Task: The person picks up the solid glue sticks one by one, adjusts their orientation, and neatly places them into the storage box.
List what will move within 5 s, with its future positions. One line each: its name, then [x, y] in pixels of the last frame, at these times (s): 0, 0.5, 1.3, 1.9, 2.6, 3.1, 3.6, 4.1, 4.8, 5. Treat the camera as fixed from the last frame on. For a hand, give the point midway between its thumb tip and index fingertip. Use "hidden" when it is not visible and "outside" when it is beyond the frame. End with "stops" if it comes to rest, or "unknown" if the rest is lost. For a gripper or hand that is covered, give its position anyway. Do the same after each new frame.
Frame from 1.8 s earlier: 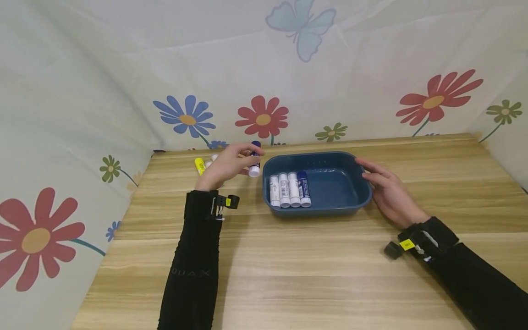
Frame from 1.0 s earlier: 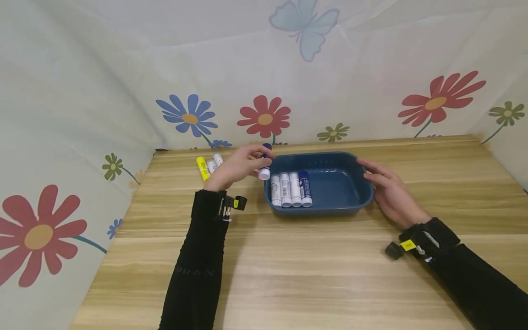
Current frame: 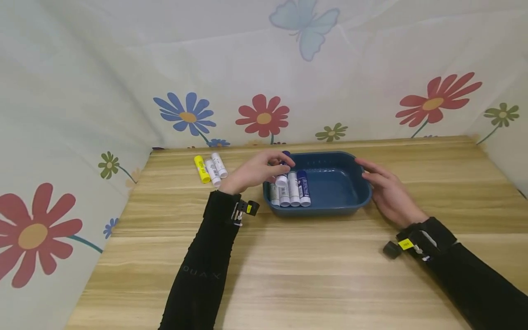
dark blue glue stick with white base: [283, 169] [288, 173] [296, 175] [311, 176] [315, 176] [315, 180] [315, 186] [314, 192] stops
left hand: [294, 169] [300, 171] [307, 172] [322, 173] [326, 174] [327, 176] [327, 184] [322, 185] stops

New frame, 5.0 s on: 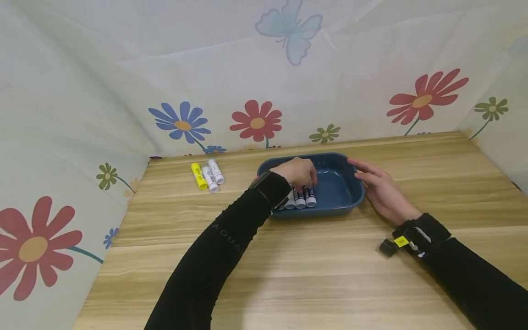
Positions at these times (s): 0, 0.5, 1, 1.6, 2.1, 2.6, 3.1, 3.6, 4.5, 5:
left hand: [315, 184] [316, 183] [317, 183] [317, 177] [287, 151] [247, 140] [222, 139] [210, 147] [207, 161] [207, 165]

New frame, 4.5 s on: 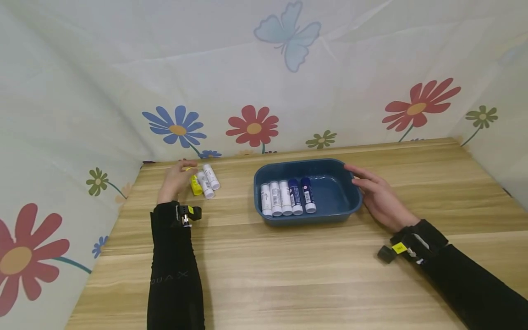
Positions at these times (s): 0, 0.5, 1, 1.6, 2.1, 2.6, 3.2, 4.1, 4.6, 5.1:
yellow glue stick: [195, 183] [195, 183] [194, 184] [194, 184] [193, 184] [192, 183] [191, 183] [201, 166] [204, 165] [208, 165]
left hand: [203, 166] [202, 170] [202, 175] [203, 174] [202, 174] [201, 174] [199, 173] [209, 158] [213, 161] [217, 161]

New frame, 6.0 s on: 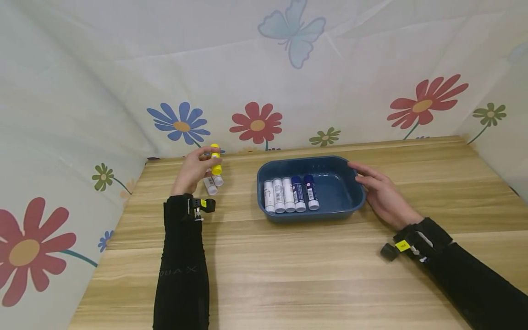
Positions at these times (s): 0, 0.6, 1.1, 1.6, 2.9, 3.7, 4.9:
yellow glue stick: [216, 159] [219, 161] [225, 158] [239, 157] [272, 161] [298, 168] [323, 184]
left hand: [226, 155] [228, 158] [235, 155] [249, 153] [282, 158] [311, 168] [336, 184]

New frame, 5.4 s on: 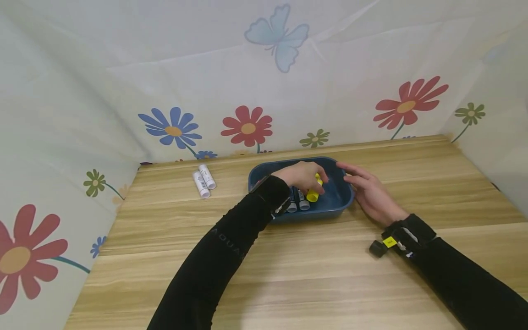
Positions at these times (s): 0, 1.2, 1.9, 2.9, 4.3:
left hand: [327, 187] [315, 195] [317, 194] [309, 175] [254, 149]

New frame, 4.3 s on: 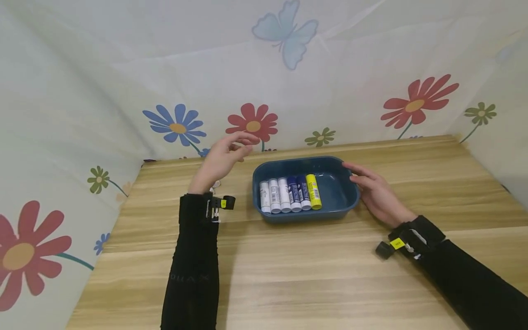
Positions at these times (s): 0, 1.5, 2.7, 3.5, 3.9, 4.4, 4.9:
left hand: [259, 147] [203, 158] [209, 171] [212, 175] stops

